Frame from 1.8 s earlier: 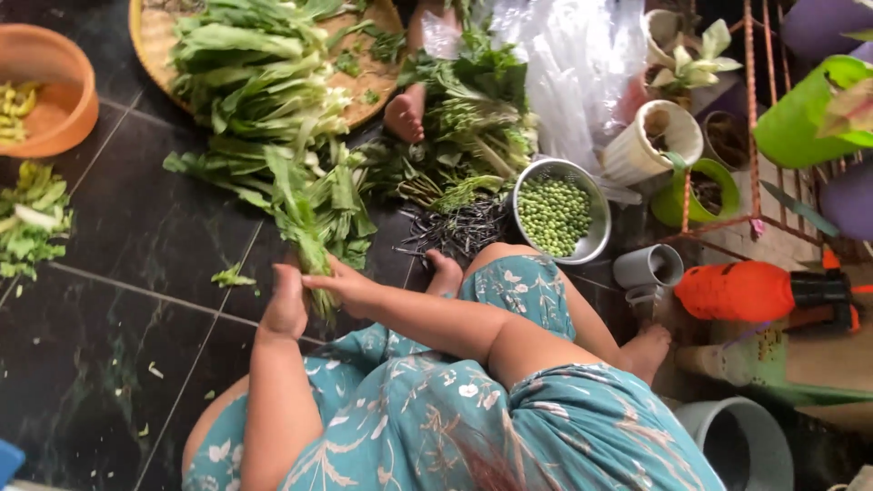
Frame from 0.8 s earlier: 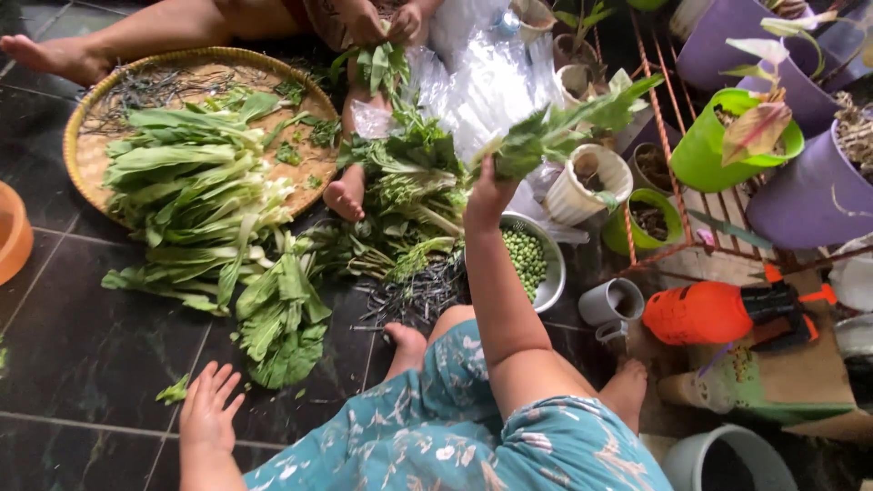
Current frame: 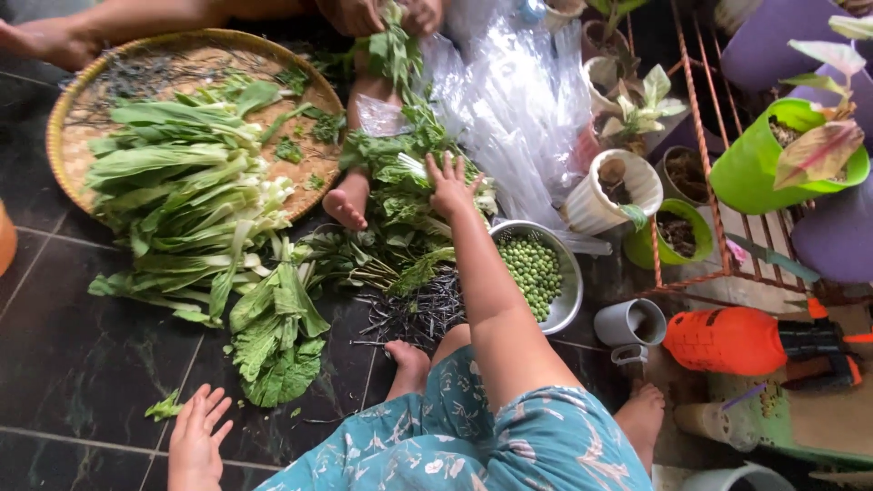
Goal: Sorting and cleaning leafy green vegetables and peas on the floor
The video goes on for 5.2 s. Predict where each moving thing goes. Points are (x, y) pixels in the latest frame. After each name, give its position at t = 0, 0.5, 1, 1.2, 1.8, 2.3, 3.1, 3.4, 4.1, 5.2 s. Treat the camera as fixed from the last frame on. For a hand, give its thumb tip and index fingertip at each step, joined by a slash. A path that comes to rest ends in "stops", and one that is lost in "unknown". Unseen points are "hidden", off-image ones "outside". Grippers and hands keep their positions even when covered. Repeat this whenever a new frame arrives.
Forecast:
napa cabbage leaf bunch with white stalks: (423, 157) (404, 198) stops
bok choy bunch: hidden hidden hidden hidden hidden hidden (204, 232) (195, 303) (204, 379) (207, 379)
bok choy bunch: hidden hidden hidden (142, 356) (134, 373) (151, 409) stops
left hand: (196, 397)/(207, 387) (202, 392)/(205, 381) (199, 391)/(201, 380) (194, 391)/(198, 378) (190, 391)/(195, 376) (196, 389)/(201, 373) (199, 396)/(206, 378) (203, 404)/(213, 379) (234, 413)/(231, 388) (207, 413)/(214, 388)
right hand: (449, 198)/(431, 151) (394, 203)/(477, 189) (256, 311)/(271, 268) (273, 318)/(264, 276) (270, 272)/(255, 242) (265, 264)/(258, 251) (266, 264)/(275, 254) (198, 332)/(207, 322) (210, 364)/(198, 346) (214, 413)/(208, 404)

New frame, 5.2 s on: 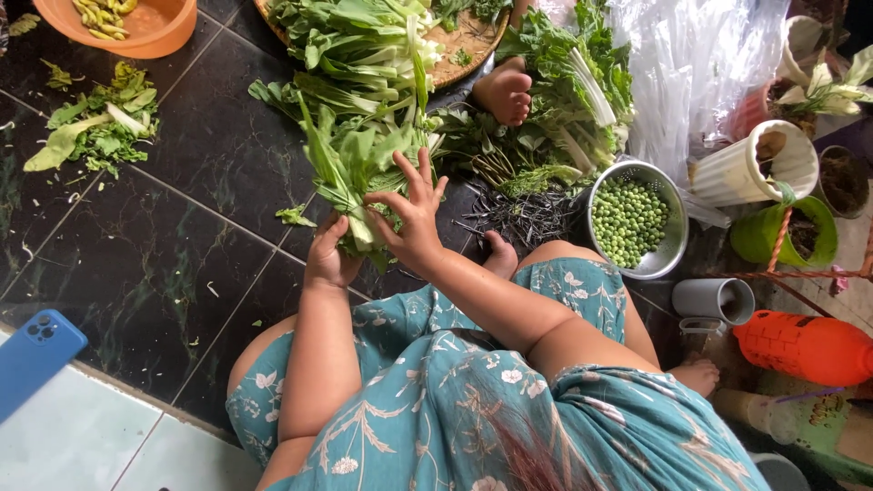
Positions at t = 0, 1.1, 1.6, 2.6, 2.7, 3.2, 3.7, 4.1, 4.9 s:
bok choy bunch: (357, 184) (371, 185) (371, 197) (367, 177) (361, 173) (361, 187) stops
left hand: (341, 219)/(349, 201) (374, 236)/(363, 210) (355, 229)/(353, 205) (349, 205)/(361, 213) (352, 204)/(371, 211) (374, 219)/(357, 204) (378, 220)/(361, 210) (372, 218)/(355, 214) (375, 225)/(359, 216)
right hand: (366, 210)/(366, 199) (377, 203)/(378, 200) (396, 187)/(406, 182) (396, 190)/(390, 178) (386, 207)/(380, 186) (379, 216)/(375, 209) (371, 209)/(373, 206) (359, 227)/(365, 228) (364, 202)/(366, 200)

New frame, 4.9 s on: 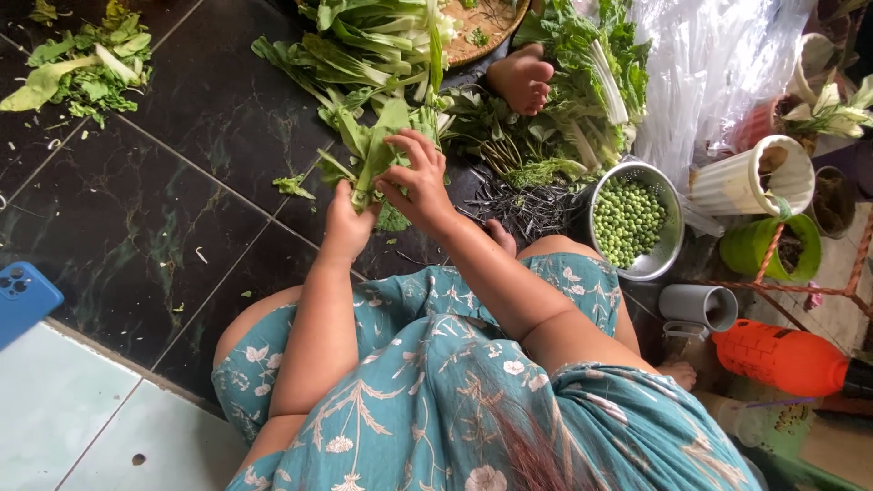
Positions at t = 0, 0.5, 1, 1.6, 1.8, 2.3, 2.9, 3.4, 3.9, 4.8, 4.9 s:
bok choy bunch: (368, 161) (362, 158) (361, 159) (353, 155) (353, 153) (349, 145) (351, 148) (353, 154) (362, 160) (442, 189) (446, 186)
left hand: (380, 206)/(365, 194) (378, 208)/(361, 193) (372, 205)/(355, 192) (362, 206)/(350, 193) (363, 207)/(350, 193) (369, 202)/(354, 195) (374, 210)/(356, 188) (361, 205)/(338, 186) (372, 213)/(351, 194) (408, 273)/(388, 217) (366, 263)/(336, 220)
right hand: (376, 181)/(378, 179) (372, 185)/(365, 183) (394, 171)/(397, 175) (359, 191)/(359, 187) (363, 187)/(364, 187) (356, 194)/(361, 193) (358, 168)/(359, 157) (541, 129)/(543, 118) (475, 221)/(485, 194) (436, 201)/(432, 196) (438, 197)/(436, 188)

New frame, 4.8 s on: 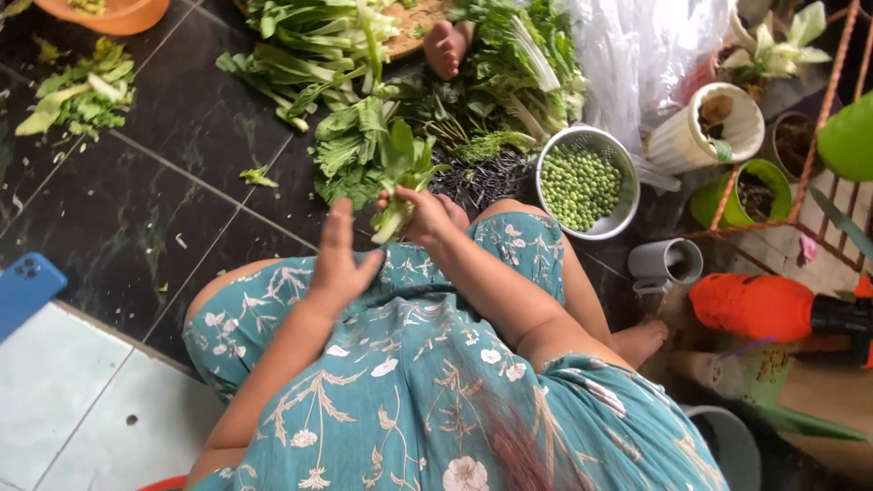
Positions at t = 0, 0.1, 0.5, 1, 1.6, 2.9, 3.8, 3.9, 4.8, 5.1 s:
bok choy bunch: (402, 177) (405, 175) (365, 152) (285, 200) (267, 215) stops
bok choy bunch: (355, 132) (355, 132) (355, 132) (355, 132) (355, 132) (355, 132) (327, 130) (324, 126) (312, 336) (323, 369)
left hand: (376, 255)/(346, 202) (338, 249)/(302, 210) (246, 250)/(216, 236) (250, 245)/(231, 236) (238, 251)/(218, 240) (246, 225)/(267, 216) (265, 219)/(285, 214) (265, 218)/(285, 213) (299, 242)/(337, 200) (341, 257)/(357, 232)
right hand: (396, 188)/(394, 185) (400, 185)/(399, 179) (365, 172)/(369, 155) (303, 214)/(303, 182) (363, 243)/(355, 210) (398, 176)/(399, 153) (347, 128)/(355, 127) (343, 128)/(354, 127) (445, 221)/(380, 235) (403, 245)/(359, 240)

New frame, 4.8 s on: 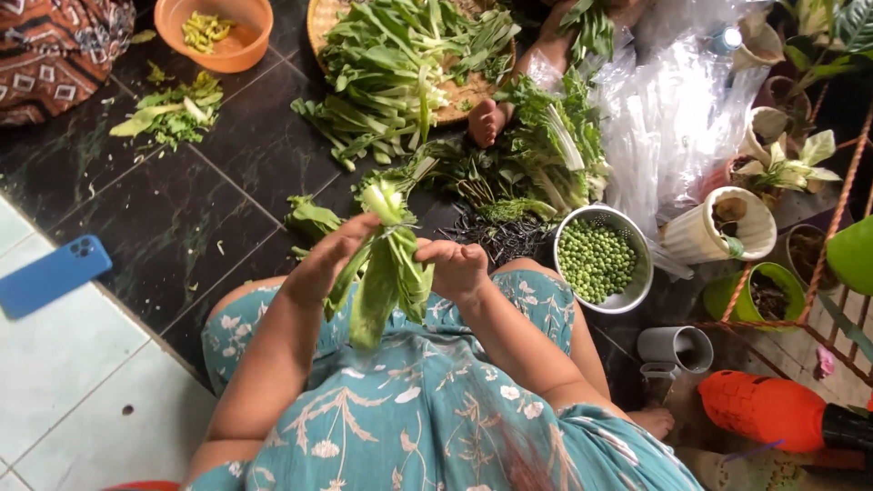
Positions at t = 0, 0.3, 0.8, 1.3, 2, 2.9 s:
bok choy bunch: (385, 256) (381, 275) (377, 262) (376, 273) (350, 253) (361, 257)
left hand: (348, 242)/(384, 217) (379, 262)/(396, 245) (386, 266)/(375, 247) (381, 273)/(377, 261) (358, 251)/(360, 241) (366, 256)/(349, 256)
right hand: (473, 252)/(414, 254) (432, 267)/(394, 256) (400, 267)/(404, 233) (374, 281)/(389, 257) (391, 284)/(394, 288) (418, 241)/(418, 238)

